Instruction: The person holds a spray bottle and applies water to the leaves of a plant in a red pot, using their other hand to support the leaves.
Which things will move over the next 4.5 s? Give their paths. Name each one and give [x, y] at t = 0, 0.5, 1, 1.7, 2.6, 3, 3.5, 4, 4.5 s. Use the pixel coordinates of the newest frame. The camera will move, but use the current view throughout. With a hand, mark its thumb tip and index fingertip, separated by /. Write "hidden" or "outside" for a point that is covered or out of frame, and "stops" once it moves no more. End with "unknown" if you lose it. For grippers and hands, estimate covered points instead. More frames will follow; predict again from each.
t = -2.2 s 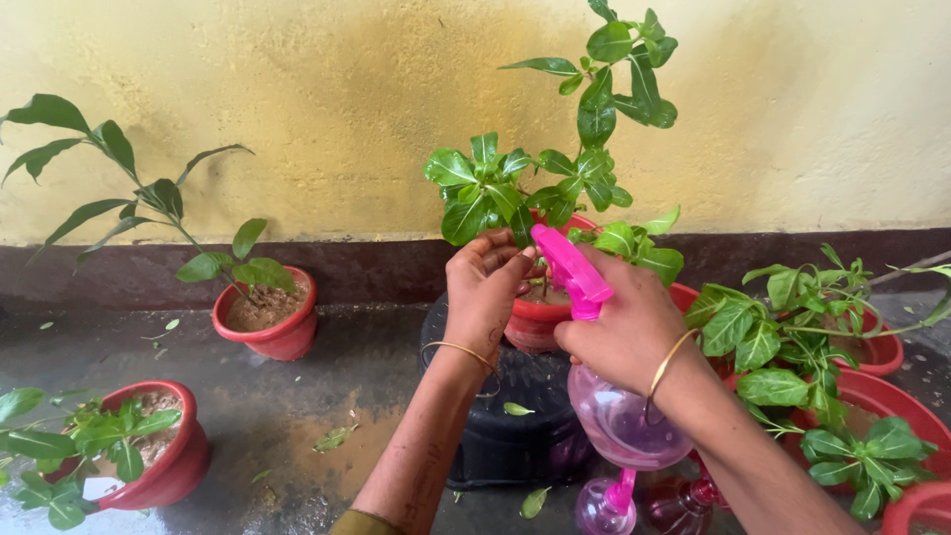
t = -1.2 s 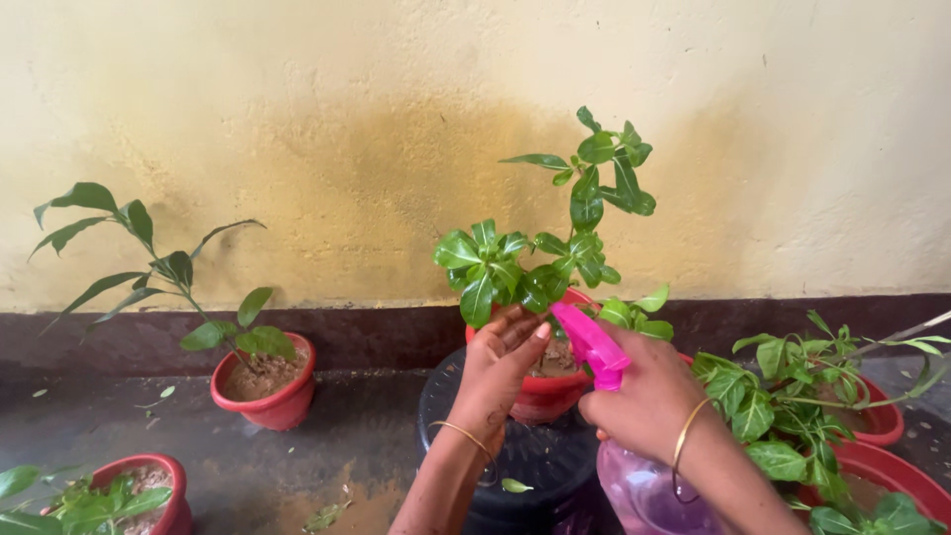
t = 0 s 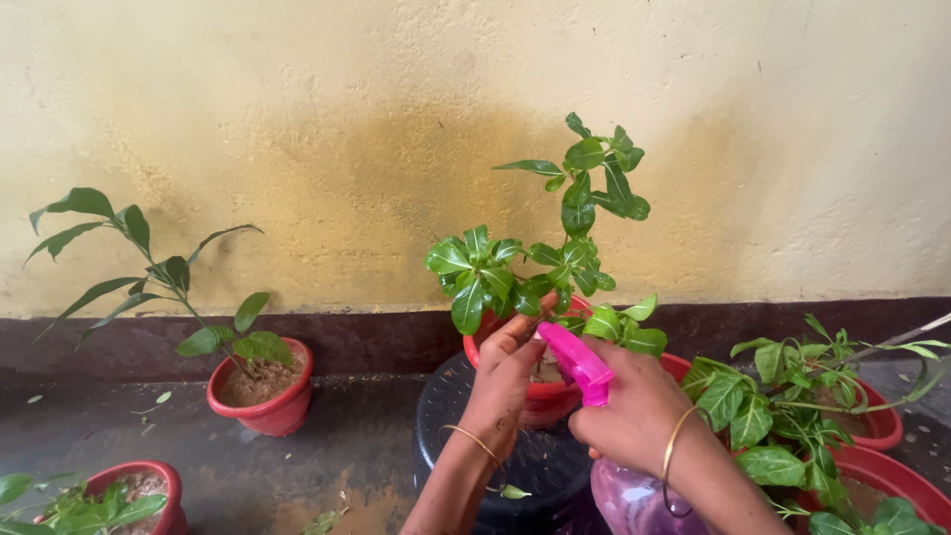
clear pink spray bottle with magenta trigger head: [632, 464] [637, 463] [636, 449] [648, 453] [636, 450] stops
left hand: [544, 338]/[559, 296] [539, 333]/[537, 322] [547, 335]/[564, 309] [529, 324]/[539, 308] [546, 330]/[540, 315] [545, 334]/[536, 312] [538, 338]/[537, 326] [526, 339]/[535, 337] [535, 344]/[552, 320]
right hand: [581, 406]/[565, 357] [590, 406]/[583, 369] [592, 389]/[589, 352] [601, 393]/[595, 356] [582, 403]/[589, 368] [577, 407]/[576, 368] [575, 414]/[570, 367] [585, 403]/[586, 358] [582, 405]/[582, 374]

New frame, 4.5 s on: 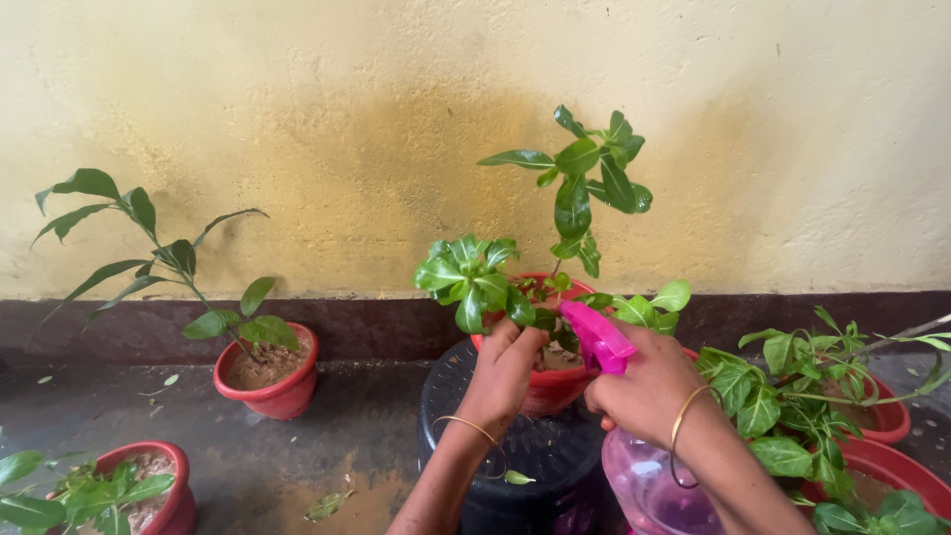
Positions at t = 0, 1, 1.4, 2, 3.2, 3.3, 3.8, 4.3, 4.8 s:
clear pink spray bottle with magenta trigger head: [642, 440] [643, 445] [648, 445] [644, 450] [632, 440] [629, 440] [614, 458] [604, 443] [615, 430]
left hand: [541, 331]/[559, 307] [539, 311]/[541, 312] [532, 309]/[530, 294] [553, 317]/[544, 298] [532, 335]/[530, 304] [529, 335]/[523, 308] [534, 314]/[538, 311] [498, 322]/[485, 301] [382, 266]/[411, 242]
right hand: [587, 392]/[588, 362] [579, 396]/[581, 350] [586, 398]/[582, 351] [591, 396]/[581, 329] [585, 387]/[586, 334] [586, 388]/[584, 341] [574, 392]/[567, 345] [568, 389]/[555, 344] [559, 377]/[545, 310]

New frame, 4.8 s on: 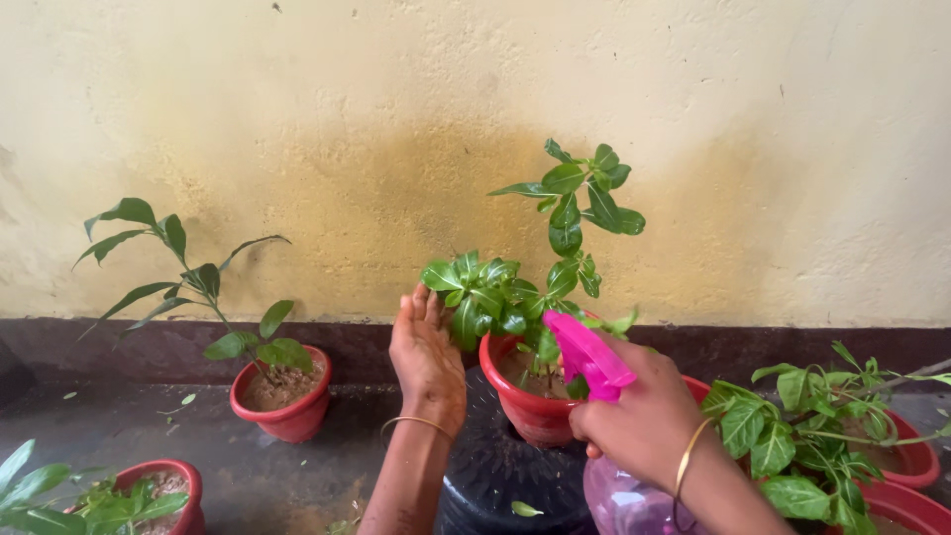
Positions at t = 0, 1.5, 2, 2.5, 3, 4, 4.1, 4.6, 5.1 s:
clear pink spray bottle with magenta trigger head: [627, 467] [642, 452] [637, 454] [623, 455] [622, 458] [619, 460] [619, 459] [628, 445] [634, 444]
left hand: [402, 298]/[429, 275] [538, 321]/[520, 286] [524, 319]/[514, 319] [530, 321]/[529, 306] [537, 323]/[544, 304] [507, 306]/[519, 298] [505, 299]/[514, 288] [502, 299]/[472, 256] [519, 319]/[515, 297]
right hand: [571, 412]/[558, 345] [583, 398]/[583, 360] [578, 398]/[575, 352] [569, 401]/[563, 369] [572, 401]/[568, 371] [565, 402]/[552, 363] [567, 400]/[562, 378] [581, 401]/[568, 341] [577, 394]/[584, 367]

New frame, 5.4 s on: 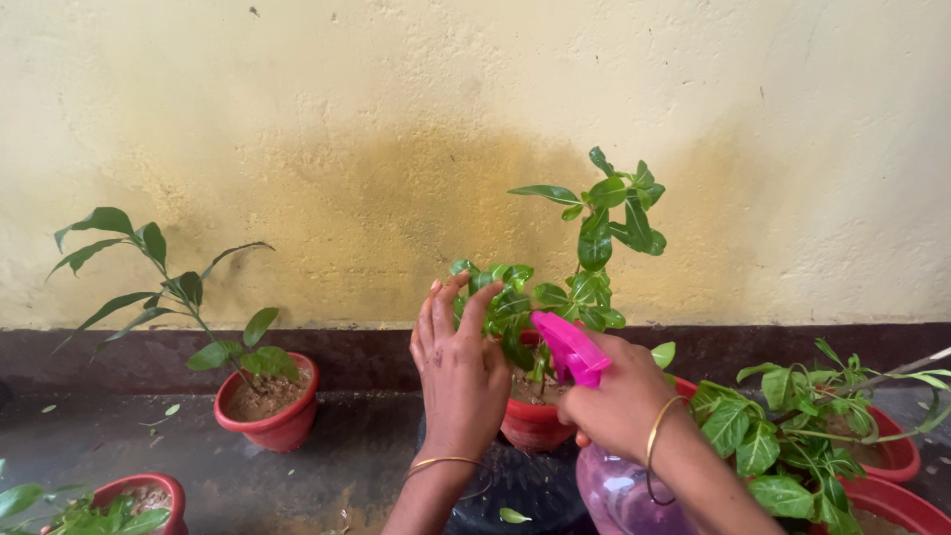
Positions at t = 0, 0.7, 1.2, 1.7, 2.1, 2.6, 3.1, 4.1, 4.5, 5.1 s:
clear pink spray bottle with magenta trigger head: [615, 452] [612, 456] [614, 456] [617, 454] [659, 424] [688, 435] [684, 442] [663, 435] [676, 435] [679, 448]
left hand: [486, 346]/[493, 288] [524, 339]/[507, 320] [506, 314]/[495, 297] [496, 334]/[517, 316] [527, 329]/[516, 303] [545, 362]/[564, 315] [555, 357]/[559, 305] [552, 339]/[545, 298] [545, 339]/[540, 299] [541, 344]/[536, 298]
right hand: [559, 400]/[554, 360] [550, 403]/[550, 368] [553, 407]/[554, 375] [558, 406]/[563, 377] [599, 378]/[595, 353] [627, 364]/[620, 353] [627, 380]/[619, 350] [608, 375]/[604, 356] [634, 375]/[629, 358] [622, 380]/[621, 335]

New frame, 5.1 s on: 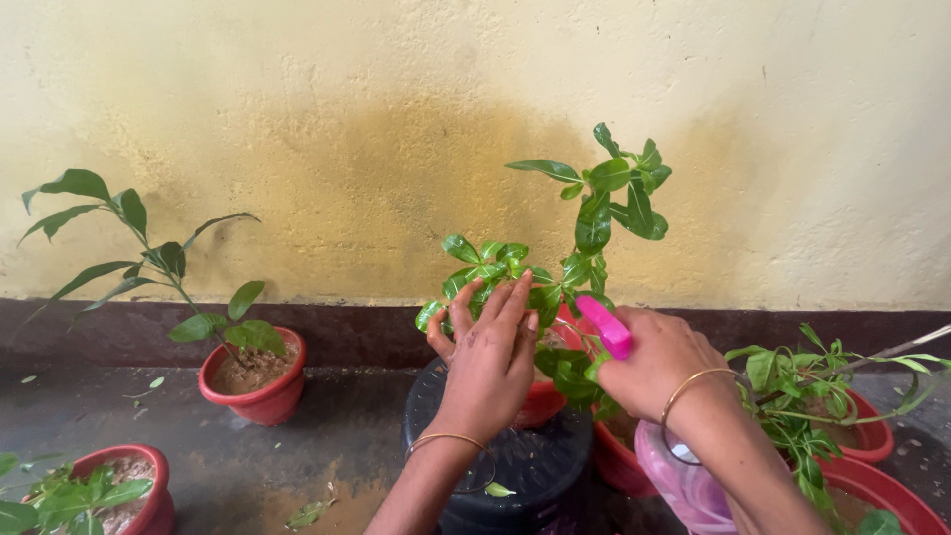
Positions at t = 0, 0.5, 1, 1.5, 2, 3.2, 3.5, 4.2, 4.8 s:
clear pink spray bottle with magenta trigger head: [666, 427] [654, 436] [647, 428] [676, 412] [685, 420] [668, 378] [659, 378] [667, 356] [655, 369]
left hand: [532, 323]/[528, 276] [535, 332]/[532, 278] [529, 343]/[533, 278] [523, 348]/[524, 275] [527, 348]/[521, 278] [524, 328]/[522, 270] [538, 308]/[541, 261] [574, 197]/[567, 174] [551, 259]/[536, 222]
right hand: [612, 359]/[612, 315] [609, 375]/[604, 362] [599, 388]/[599, 375] [626, 366]/[620, 354] [641, 375]/[646, 379] [634, 322]/[632, 305] [623, 325]/[627, 292] [643, 316]/[636, 272] [615, 332]/[602, 274]

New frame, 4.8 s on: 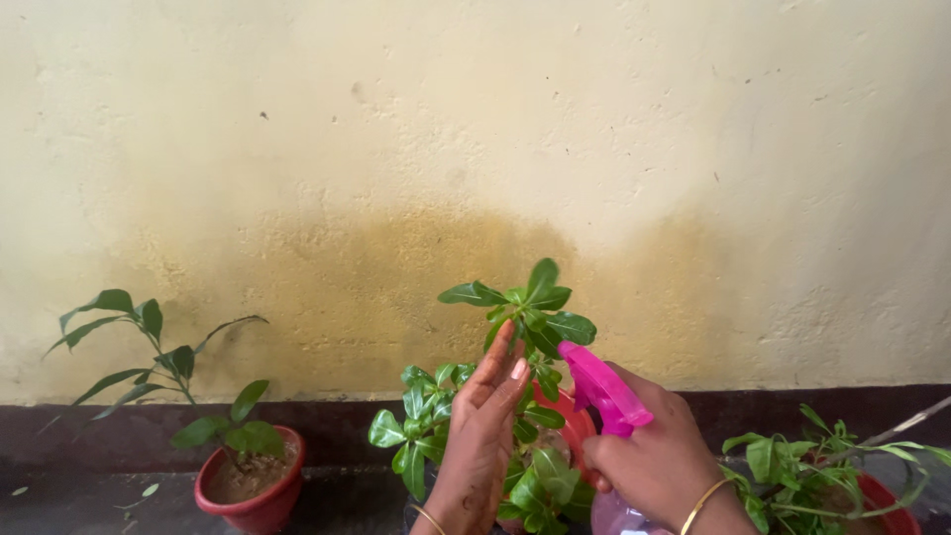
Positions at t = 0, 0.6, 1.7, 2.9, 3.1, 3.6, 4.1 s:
clear pink spray bottle with magenta trigger head: [630, 479] [615, 505] [639, 491] [632, 480] [632, 479] [632, 480] [645, 484]
left hand: [521, 367]/[511, 327] [481, 354]/[496, 310] [463, 353]/[519, 319] [458, 350]/[518, 321] [463, 354]/[523, 327] [468, 353]/[524, 330] [455, 350]/[503, 332]
right hand: [588, 439]/[573, 377] [562, 435]/[565, 388] [588, 427]/[581, 407] [592, 430]/[584, 413] [588, 426]/[576, 386] [591, 431]/[584, 407] [599, 434]/[585, 401]

